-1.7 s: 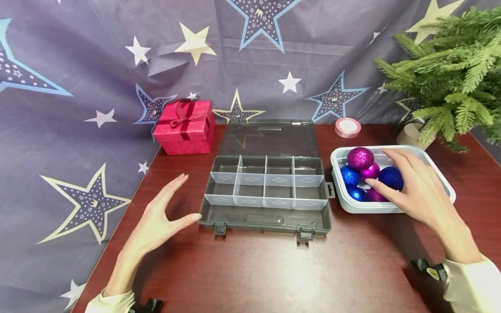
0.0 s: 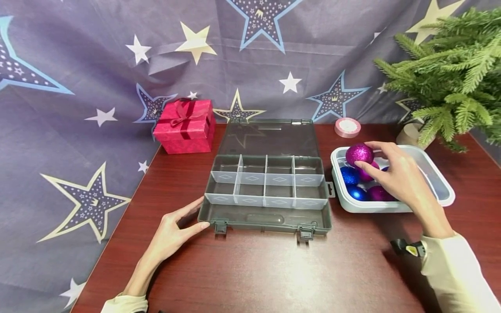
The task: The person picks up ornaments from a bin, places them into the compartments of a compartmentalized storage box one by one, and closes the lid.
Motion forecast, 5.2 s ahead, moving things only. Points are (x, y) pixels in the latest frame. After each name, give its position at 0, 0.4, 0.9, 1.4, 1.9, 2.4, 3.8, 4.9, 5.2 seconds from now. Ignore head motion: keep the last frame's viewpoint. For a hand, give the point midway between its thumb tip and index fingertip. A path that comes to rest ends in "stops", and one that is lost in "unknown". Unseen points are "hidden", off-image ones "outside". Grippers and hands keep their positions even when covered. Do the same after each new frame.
glittery magenta ball ornament: (359, 156) (351, 152) (329, 155) (318, 157) (307, 170) stops
glittery blue ball ornament: (387, 172) (387, 172) (387, 172) (387, 172) (387, 172) (387, 172) (393, 178) (370, 169) (358, 165)
right hand: (355, 156) (348, 152) (325, 153) (314, 156) (323, 156) (358, 161) (384, 175) (366, 169) (355, 165)

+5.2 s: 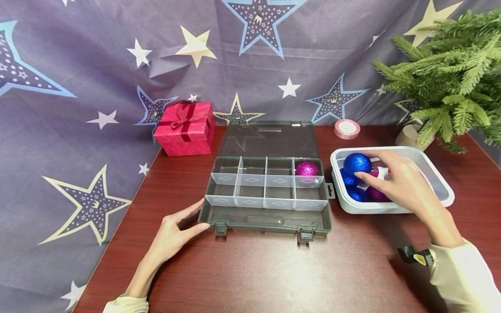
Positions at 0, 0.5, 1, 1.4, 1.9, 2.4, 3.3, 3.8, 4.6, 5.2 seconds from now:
glittery blue ball ornament: (357, 166) (335, 159) (306, 159) (293, 160) (281, 171) stops
smooth pink ball ornament: (373, 172) (373, 172) (373, 172) (373, 172) (373, 172) (373, 172) (373, 172) (366, 171) (368, 167) (361, 159)
right hand: (354, 166) (333, 159) (303, 158) (288, 159) (285, 160) (310, 160) (366, 163) (361, 167) (363, 165) (358, 158)

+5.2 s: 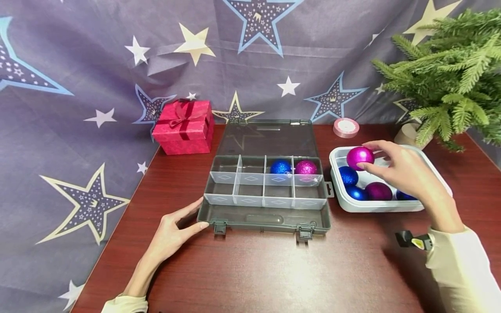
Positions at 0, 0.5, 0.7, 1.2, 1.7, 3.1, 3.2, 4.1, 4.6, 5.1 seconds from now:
smooth pink ball ornament: (360, 158) (337, 157) (327, 156) (302, 156) (277, 156) (253, 168) stops
right hand: (357, 157) (334, 154) (322, 154) (297, 154) (271, 154) (255, 154) (260, 154) (329, 152) (346, 164) (341, 173)

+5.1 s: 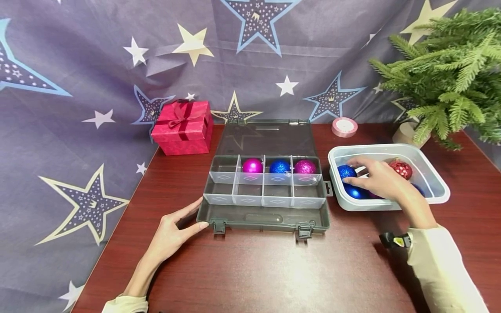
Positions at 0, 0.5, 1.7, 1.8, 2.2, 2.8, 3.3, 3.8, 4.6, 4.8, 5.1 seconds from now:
glittery blue ball ornament: (347, 174) (347, 172) (341, 156) (337, 155) (314, 157) (282, 157) (260, 156) (243, 154) (229, 154) (226, 158) (226, 167)
right hand: (339, 172) (341, 170) (338, 154) (333, 153) (310, 155) (277, 155) (255, 154) (238, 152) (224, 150) (223, 151) (228, 151)

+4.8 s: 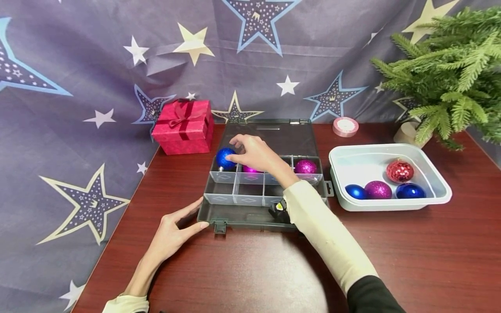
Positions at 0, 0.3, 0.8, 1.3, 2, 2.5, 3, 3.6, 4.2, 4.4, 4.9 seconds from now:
shiny red ball ornament: (400, 170) (400, 170) (400, 170) (400, 170) (400, 170) (400, 170) (400, 171) (394, 168) (389, 169) (387, 169) (378, 165)
right hand: (224, 151) (228, 151) (250, 148) (286, 150) (356, 157) (389, 164) (389, 166) (385, 167) (379, 167) (379, 166) (370, 164)

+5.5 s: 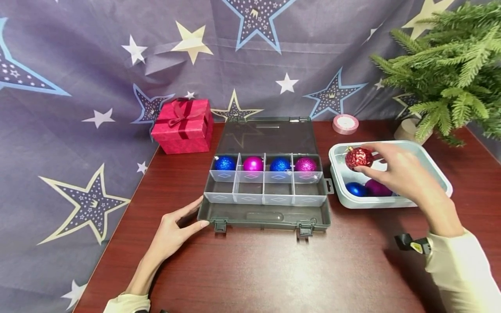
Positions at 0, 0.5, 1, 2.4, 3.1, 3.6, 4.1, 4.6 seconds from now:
shiny red ball ornament: (359, 159) (343, 160) (320, 172) (306, 186) stops
smooth blue ball ornament: (356, 190) (356, 190) (356, 190) (356, 190) (356, 190) (355, 188) (355, 186) (359, 175)
right hand: (355, 160) (338, 162) (315, 171) (346, 171) (352, 185) (348, 188) (347, 187) (355, 173)

